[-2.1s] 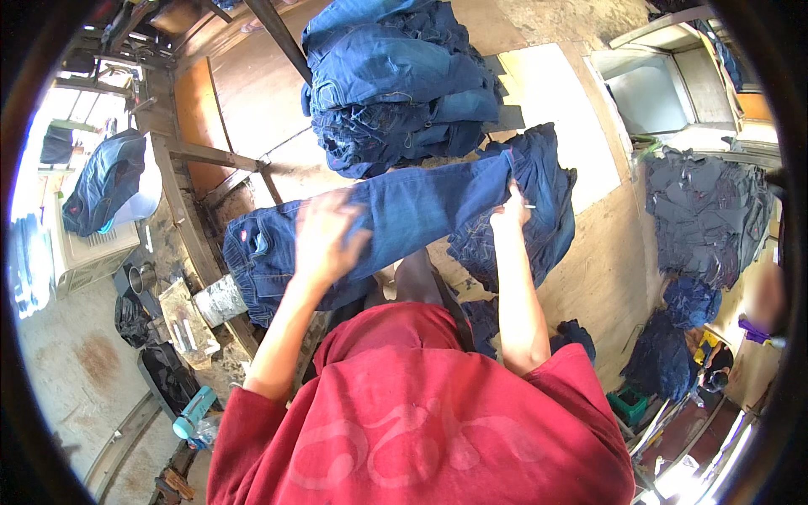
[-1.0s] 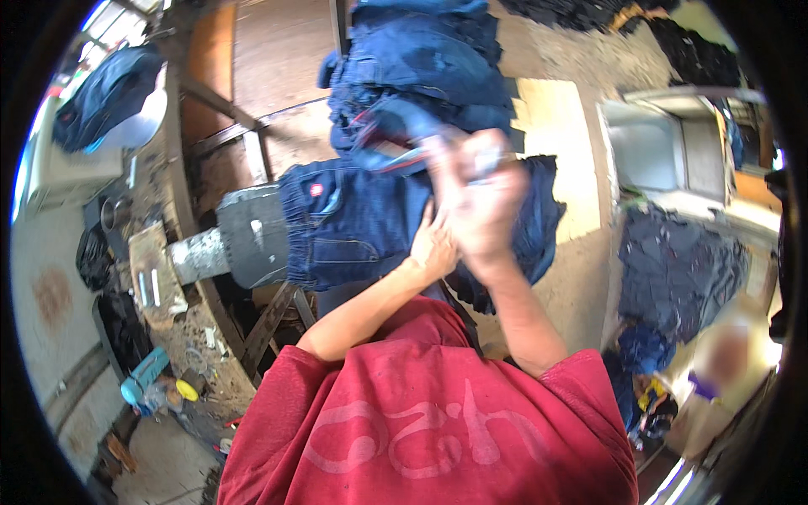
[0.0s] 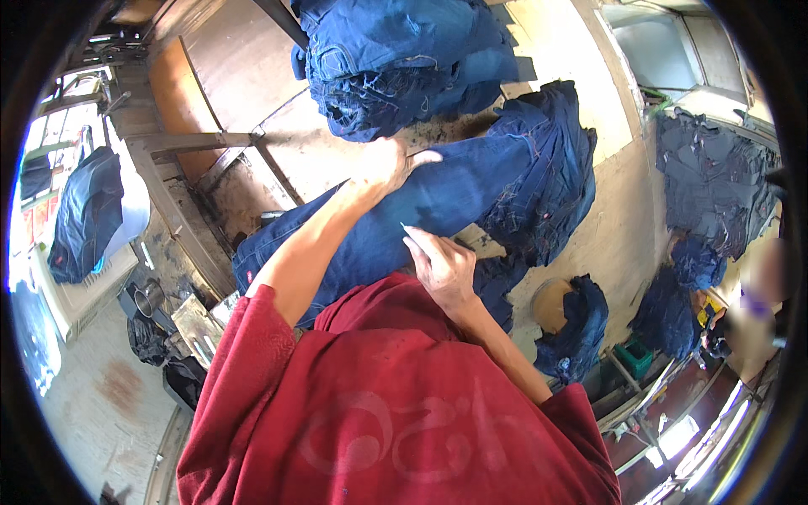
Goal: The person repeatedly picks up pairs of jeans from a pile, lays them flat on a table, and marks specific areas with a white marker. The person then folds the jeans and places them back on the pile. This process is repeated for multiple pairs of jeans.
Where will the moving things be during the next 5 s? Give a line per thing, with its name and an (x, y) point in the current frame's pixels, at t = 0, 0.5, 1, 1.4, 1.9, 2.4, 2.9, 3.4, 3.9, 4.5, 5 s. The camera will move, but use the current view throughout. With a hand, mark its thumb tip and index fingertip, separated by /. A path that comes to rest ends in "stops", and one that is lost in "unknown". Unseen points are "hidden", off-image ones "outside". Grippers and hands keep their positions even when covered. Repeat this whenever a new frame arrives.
blue jeans: (391, 221) (376, 227) (379, 229) (380, 227) (380, 225) (379, 224) (379, 226) (382, 220) (370, 232) (353, 239) (358, 228)
small white marker: (408, 231) (401, 197) (404, 199) (414, 226) (413, 213) (410, 204) (413, 208) (450, 197) (523, 185) (429, 200) (326, 239)
left hand: (439, 162)/(399, 155) (428, 136)/(415, 120) (423, 133)/(415, 121) (421, 132)/(414, 120) (421, 132)/(414, 120) (421, 131)/(414, 120) (420, 131)/(413, 122) (425, 134)/(414, 122) (307, 245)/(289, 233) (332, 218)/(320, 201) (333, 216)/(321, 207)
right hand: (412, 239)/(413, 226) (401, 207)/(404, 206) (407, 208)/(407, 208) (415, 226)/(418, 230) (412, 218)/(416, 223) (411, 213)/(414, 217) (413, 213)/(415, 214) (447, 202)/(449, 202) (500, 169)/(507, 189) (434, 208)/(443, 203) (327, 243)/(327, 240)

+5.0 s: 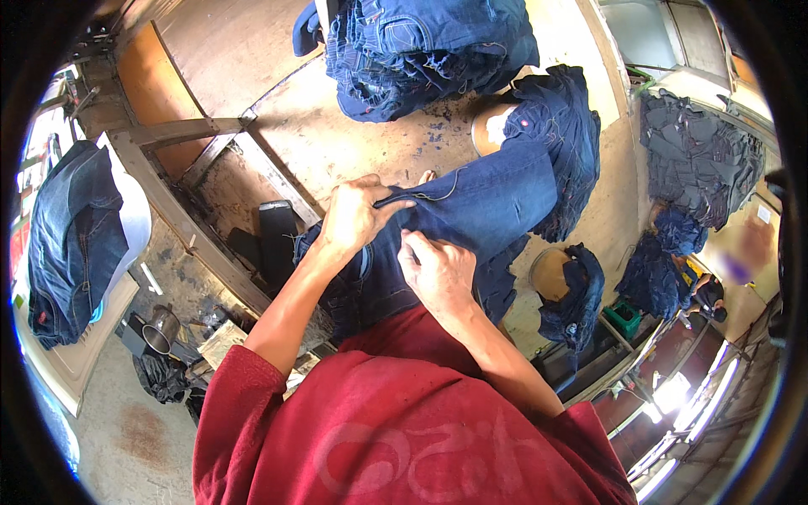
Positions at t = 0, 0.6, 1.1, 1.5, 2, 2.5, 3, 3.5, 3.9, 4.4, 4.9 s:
small white marker: (407, 236) (407, 224) (412, 232) (414, 225) (417, 233) (419, 240) (420, 232) (425, 237) (425, 232) (458, 231) (502, 242)
left hand: (406, 209)/(387, 199) (407, 208)/(392, 195) (408, 206)/(387, 199) (409, 205)/(388, 198) (407, 203)/(391, 192) (408, 200)/(390, 193) (407, 200)/(390, 191) (409, 198)/(387, 196) (407, 197)/(387, 194) (394, 221)/(357, 201) (357, 301)/(321, 291)
right hand: (407, 240)/(408, 237) (409, 235)/(412, 235) (411, 236)/(414, 235) (414, 234)/(416, 233) (421, 244)/(421, 241) (419, 245)/(423, 244) (422, 242)/(425, 242) (424, 241)/(428, 243) (426, 241)/(428, 242) (457, 238)/(456, 230) (503, 246)/(501, 234)

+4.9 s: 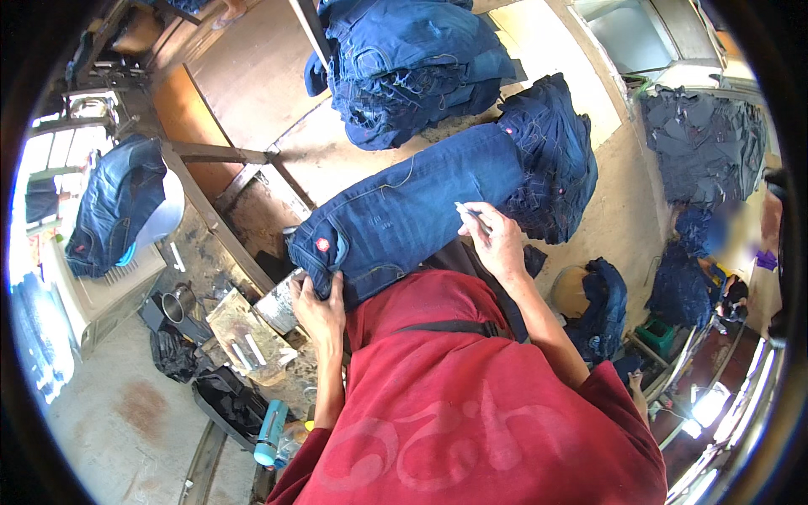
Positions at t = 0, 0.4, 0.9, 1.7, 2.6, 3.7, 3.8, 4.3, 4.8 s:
blue jeans: (404, 208) (411, 208) (409, 216) (407, 215) (401, 217) (387, 214) (384, 214) (377, 213) (372, 207)
small white marker: (466, 212) (486, 222) (466, 243) (460, 249) (412, 249) (388, 248) (386, 247) (379, 245) (378, 247)
left hand: (344, 278)/(316, 271) (367, 255)/(375, 242) (379, 279)/(381, 256) (373, 283)/(375, 256) (377, 286)/(376, 262) (378, 281)/(376, 259) (377, 281)/(376, 258) (378, 286)/(370, 256) (372, 291)/(357, 256)
right hand: (467, 215)/(465, 206) (484, 225)/(481, 217) (466, 246)/(463, 238) (460, 253)/(457, 246) (406, 259)/(413, 259) (394, 250)/(399, 243) (392, 254)/(396, 244) (384, 255)/(389, 244) (383, 254)/(389, 244)

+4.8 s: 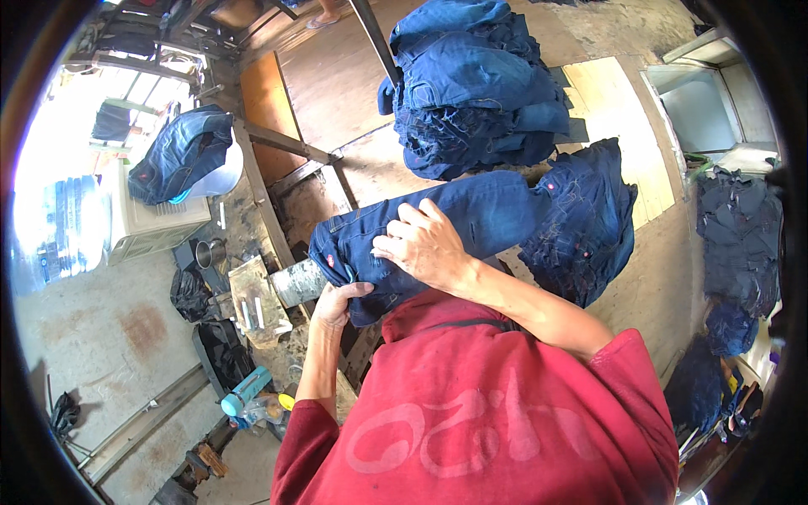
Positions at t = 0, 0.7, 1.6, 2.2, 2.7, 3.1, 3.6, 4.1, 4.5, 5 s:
blue jeans: (391, 221) (416, 238) (434, 225) (435, 229) (435, 227) (435, 227) (445, 228) (487, 211) (506, 196) (421, 232)
small white marker: (377, 251) (477, 181) (504, 230) (499, 236) (494, 239) (518, 237) (550, 214) (591, 221) (520, 254) (425, 281)
left hand: (369, 292)/(367, 259) (329, 255)/(318, 256) (476, 247)/(467, 234) (460, 243)/(462, 249) (459, 245)/(462, 251) (418, 256)/(410, 244) (351, 249)/(335, 238) (468, 275)/(454, 270) (467, 179)/(481, 178) (361, 308)/(360, 291)
right hand: (380, 258)/(388, 252) (469, 185)/(477, 183) (491, 227)/(496, 225) (489, 235)/(492, 231) (487, 240)/(489, 235) (507, 235)/(510, 232) (535, 206)/(543, 221) (574, 211)/(579, 231) (491, 257)/(514, 252) (413, 293)/(425, 287)

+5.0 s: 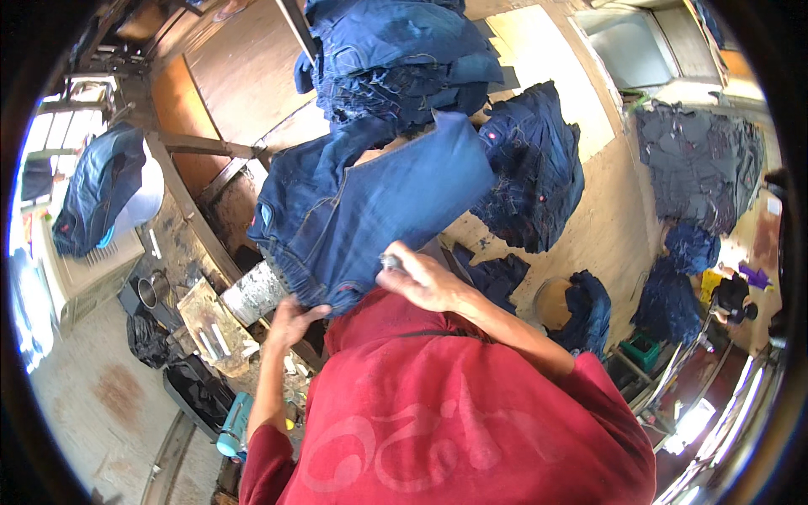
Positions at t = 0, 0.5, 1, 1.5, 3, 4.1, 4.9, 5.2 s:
blue jeans: (369, 208) (362, 222) (356, 199) (360, 201) (366, 203) (362, 204) (357, 194) (360, 196)
small white marker: (389, 261) (378, 228) (361, 205) (370, 214) (380, 224) (399, 212) (401, 205) (411, 203)
left hand: (324, 305)/(318, 287) (396, 168)/(369, 160) (385, 139)/(364, 148) (385, 137)/(363, 149) (384, 138)/(364, 152) (352, 247)/(344, 240) (374, 236)/(360, 226) (390, 248)/(366, 216)
right hand: (379, 278)/(390, 267) (383, 237)/(380, 228) (366, 219)/(363, 213) (374, 227)/(371, 223) (378, 229)/(382, 227) (390, 213)/(402, 209) (387, 208)/(396, 209) (390, 208)/(407, 214)

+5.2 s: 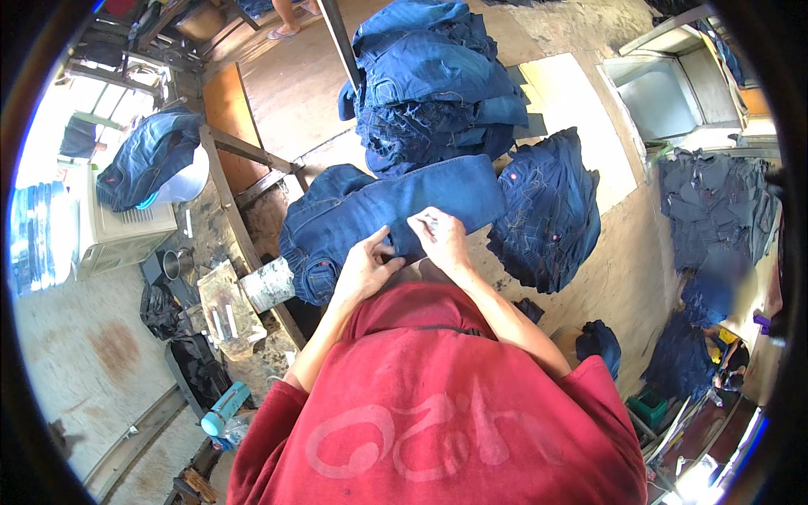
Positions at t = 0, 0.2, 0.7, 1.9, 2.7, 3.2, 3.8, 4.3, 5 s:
blue jeans: (383, 210) (381, 216) (381, 218) (385, 214) (387, 227) (558, 170) (451, 36) (454, 71) (454, 71)
small white marker: (427, 222) (419, 241) (421, 240) (412, 245) (536, 198) (697, 185) (613, 180) (585, 185) (518, 200)
blue jeans: (547, 211) (547, 211) (547, 211) (547, 211) (547, 211) (547, 211) (547, 211) (550, 204) (556, 191)
left hand: (403, 259)/(386, 230) (395, 259)/(391, 250) (378, 260)/(383, 263) (376, 283)/(380, 239) (312, 218)/(311, 213) (524, 110)/(518, 96) (325, 43)/(323, 40) (364, 167)/(358, 159) (499, 143)/(514, 152)
right hand: (408, 224)/(423, 232) (404, 240)/(424, 252) (407, 242)/(423, 250) (410, 250)/(419, 250) (522, 185)/(530, 195) (690, 157)/(687, 164) (601, 185)/(603, 183) (550, 265)/(563, 251) (507, 208)/(520, 192)

